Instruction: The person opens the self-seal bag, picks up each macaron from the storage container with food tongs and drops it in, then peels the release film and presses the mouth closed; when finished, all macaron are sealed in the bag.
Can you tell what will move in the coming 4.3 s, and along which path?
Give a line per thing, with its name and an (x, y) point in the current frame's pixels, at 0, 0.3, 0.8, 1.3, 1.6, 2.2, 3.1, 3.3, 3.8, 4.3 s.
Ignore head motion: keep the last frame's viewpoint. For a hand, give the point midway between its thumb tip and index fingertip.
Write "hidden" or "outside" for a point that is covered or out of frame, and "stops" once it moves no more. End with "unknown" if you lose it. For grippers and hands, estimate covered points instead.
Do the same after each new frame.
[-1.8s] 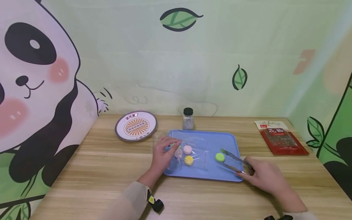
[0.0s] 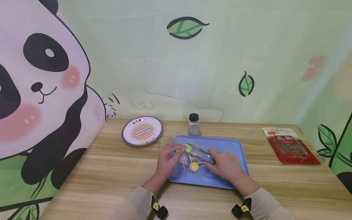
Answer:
metal food tongs with black handles: (209, 159) (212, 159) (256, 165) (274, 174) (271, 171) (278, 177) stops
clear self-seal bag of macarons: (189, 159) (189, 160) (190, 159) (191, 159) (192, 159) (193, 158) (187, 155) (183, 154) (197, 140) (210, 137)
green macaron: (188, 148) (188, 150) (188, 150) (188, 150) (188, 150) (185, 150) (180, 151) (174, 153) (188, 155) (204, 153)
left hand: (182, 145) (182, 145) (182, 145) (185, 144) (186, 138) (203, 145) (194, 133) (191, 128) (182, 111) (186, 115)
right hand: (203, 157) (202, 157) (239, 158) (265, 155) (258, 156) (244, 159) (203, 156) (201, 155) (218, 124) (226, 111)

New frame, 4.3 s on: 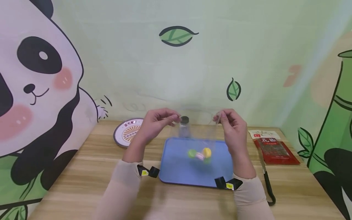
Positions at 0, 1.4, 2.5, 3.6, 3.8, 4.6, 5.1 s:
clear self-seal bag of macarons: (198, 138) (189, 144) (182, 149) (185, 149) stops
green macaron: (192, 153) (187, 161) (179, 162) (184, 162) stops
left hand: (176, 117) (174, 123) (174, 132) (172, 138) (172, 137) stops
right hand: (213, 114) (207, 117) (167, 126) (171, 128) (172, 127) (169, 129) (172, 127)

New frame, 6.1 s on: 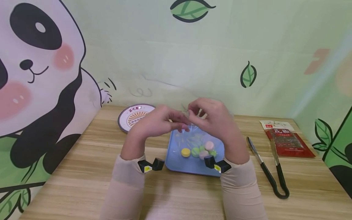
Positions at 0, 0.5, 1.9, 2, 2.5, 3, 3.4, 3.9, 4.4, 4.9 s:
green macaron: (196, 152) (196, 152) (195, 152) (194, 152) (192, 154) (189, 156) stops
thin clear release film strip: hidden hidden hidden (187, 113) (206, 109) (240, 104) (254, 125) (270, 149) (242, 142) (246, 145)
left hand: (185, 125) (184, 125) (183, 125) (182, 125) (179, 116) (178, 113) (177, 113) stops
right hand: (188, 112) (182, 116) (190, 109) (194, 106) (222, 97) (262, 102) (285, 117) (261, 127) (225, 128) (222, 129)

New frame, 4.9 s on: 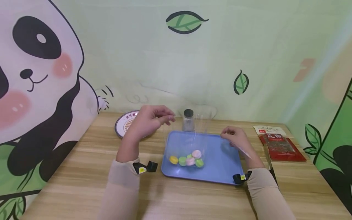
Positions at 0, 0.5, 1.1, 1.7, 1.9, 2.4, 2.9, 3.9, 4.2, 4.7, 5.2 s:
thin clear release film strip: (240, 149) (237, 148) (232, 153) hidden hidden hidden hidden hidden hidden hidden hidden
right hand: (217, 133) (216, 134) (218, 149) unknown

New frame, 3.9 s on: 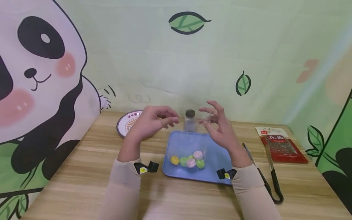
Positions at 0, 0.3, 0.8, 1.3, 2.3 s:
green macaron: (184, 161) (184, 161) (186, 160) (189, 157) (189, 157)
right hand: (202, 112) (208, 113) (211, 126) (213, 118) (212, 120)

